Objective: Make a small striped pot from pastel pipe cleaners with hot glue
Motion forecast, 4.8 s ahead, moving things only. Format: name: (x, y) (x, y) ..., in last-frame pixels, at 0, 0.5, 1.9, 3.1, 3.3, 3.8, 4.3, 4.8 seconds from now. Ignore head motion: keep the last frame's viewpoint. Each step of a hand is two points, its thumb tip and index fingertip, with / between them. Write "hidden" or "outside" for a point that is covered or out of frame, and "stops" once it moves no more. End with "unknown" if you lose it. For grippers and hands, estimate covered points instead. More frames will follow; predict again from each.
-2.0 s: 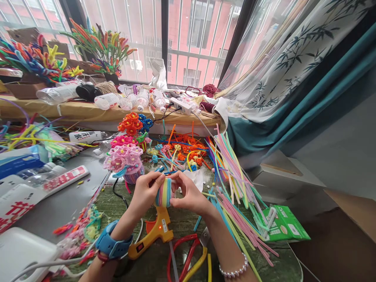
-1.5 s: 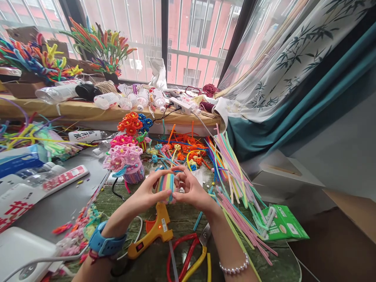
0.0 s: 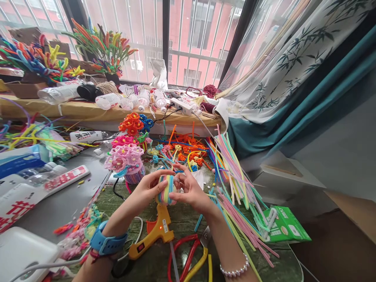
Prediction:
small striped pastel pipe cleaner pot: (166, 190) (166, 188) (168, 177) (167, 173) stops
short pink pipe cleaner pieces: hidden hidden hidden hidden hidden hidden (232, 207) (180, 176)
left hand: (172, 182)/(177, 173) (170, 180)/(173, 173) (165, 184)/(171, 178) (179, 185)/(180, 185) (179, 185)/(182, 185) (187, 200)/(193, 204) (192, 207)/(196, 210) (171, 171)/(175, 172)
right hand: (168, 198)/(172, 166) (165, 206)/(167, 174) (230, 221)/(225, 216) (242, 222)/(239, 225) (243, 220)/(241, 224) (242, 218)/(239, 218) (238, 215)/(235, 211) (186, 180)/(187, 178)

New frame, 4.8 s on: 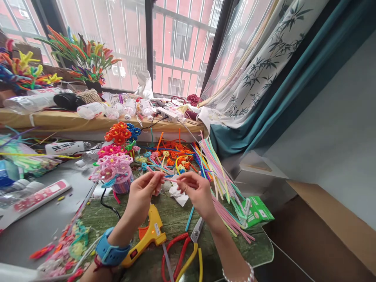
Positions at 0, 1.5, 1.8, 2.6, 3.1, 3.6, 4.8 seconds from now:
left hand: (162, 176)/(165, 176) (169, 182)/(165, 195) (168, 181)/(161, 195) (165, 178)/(164, 186) (163, 182)/(165, 175) (161, 182)/(166, 177) (157, 183)/(162, 177)
right hand: (176, 182)/(176, 181) (175, 172)/(172, 177) (177, 171)/(171, 179) (175, 171)/(171, 173) (172, 170)/(169, 175) (172, 171)/(167, 176) (174, 170)/(172, 172)

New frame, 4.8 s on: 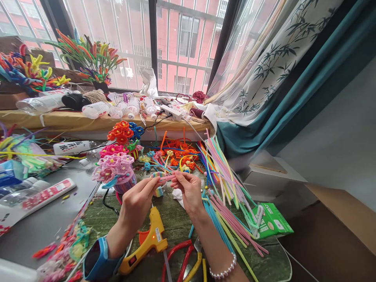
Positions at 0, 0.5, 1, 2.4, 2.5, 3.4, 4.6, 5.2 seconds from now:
short pink pipe cleaner pieces: (167, 179) (167, 180) (168, 180) (164, 189) (164, 189) (162, 185) stops
left hand: (158, 185)/(163, 179) (156, 188)/(162, 182) (157, 189)/(161, 185) (155, 190)/(163, 192) (154, 190)/(163, 192) (160, 187)/(162, 189) (165, 189)/(163, 190) (162, 188)/(160, 188)
right hand: (176, 171)/(173, 174) (175, 172)/(174, 176) (175, 172)/(173, 177) (167, 187)/(166, 197) (167, 188)/(166, 197) (162, 186)/(159, 192) (161, 187)/(161, 193) (161, 188)/(156, 192)

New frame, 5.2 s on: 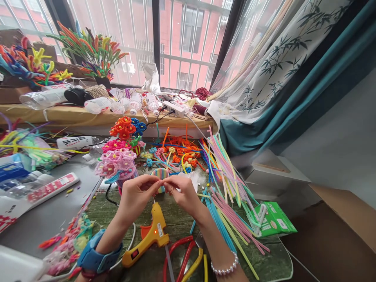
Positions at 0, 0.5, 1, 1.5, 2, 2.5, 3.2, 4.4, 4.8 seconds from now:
short pink pipe cleaner pieces: (163, 183) (165, 184) (165, 183) (168, 181) (164, 176) (164, 180) (158, 194) stops
left hand: (164, 184)/(162, 184) (164, 185)/(165, 185) (163, 183)/(164, 183) (166, 184)/(166, 180) (158, 177)/(155, 173) (149, 247)/(150, 231) (155, 198)/(151, 194) (152, 195)/(149, 195) (157, 197)/(154, 198)
right hand: (163, 184)/(158, 187) (165, 185)/(163, 193) (165, 186)/(163, 194) (169, 180)/(171, 179) (171, 179)/(169, 179) (175, 184)/(172, 184) (168, 198)/(166, 198) (169, 199)/(165, 201) (168, 199)/(165, 201)

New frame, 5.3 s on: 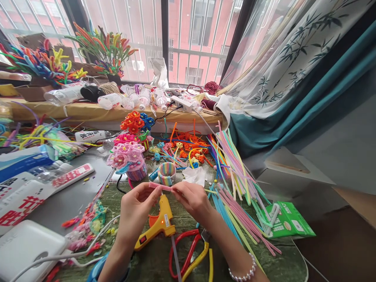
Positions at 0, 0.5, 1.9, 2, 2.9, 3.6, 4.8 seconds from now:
short pink pipe cleaner pieces: (163, 187) (162, 186) (163, 185) (163, 186) (164, 185) (165, 184) (170, 179)
yellow hot glue gun: (160, 224) (160, 224) (145, 219) (145, 219) (144, 218) (138, 217) hidden
left hand: (164, 189)/(163, 190) (155, 188)/(155, 189) (153, 229)/(146, 245) (153, 229)/(146, 245) (151, 226)/(150, 231) (143, 224)/(142, 231) unknown
right hand: (175, 192)/(171, 193) (176, 191)/(172, 191) (178, 187)/(175, 187) (178, 187)/(175, 187) (177, 186)/(175, 188) (179, 186)/(176, 186) (183, 183)/(180, 182)

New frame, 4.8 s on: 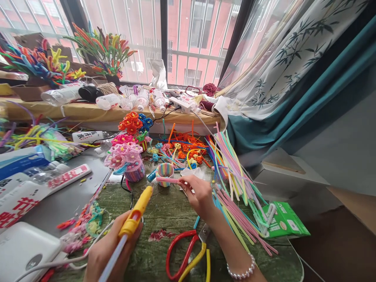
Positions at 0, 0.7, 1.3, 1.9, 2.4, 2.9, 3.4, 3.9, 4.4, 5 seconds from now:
short pink pipe cleaner pieces: (167, 180) (163, 189) (164, 192) (164, 193) (164, 191) (162, 191) (163, 192) (164, 192) stops
right hand: (181, 183)/(177, 183) (178, 189)/(176, 190) (178, 191)/(176, 193) (178, 190)/(175, 194) (179, 190)/(175, 192) (178, 191)/(174, 192) (179, 191)/(175, 192) (179, 190)/(176, 192) (178, 191)/(175, 194) (177, 192)/(174, 196)

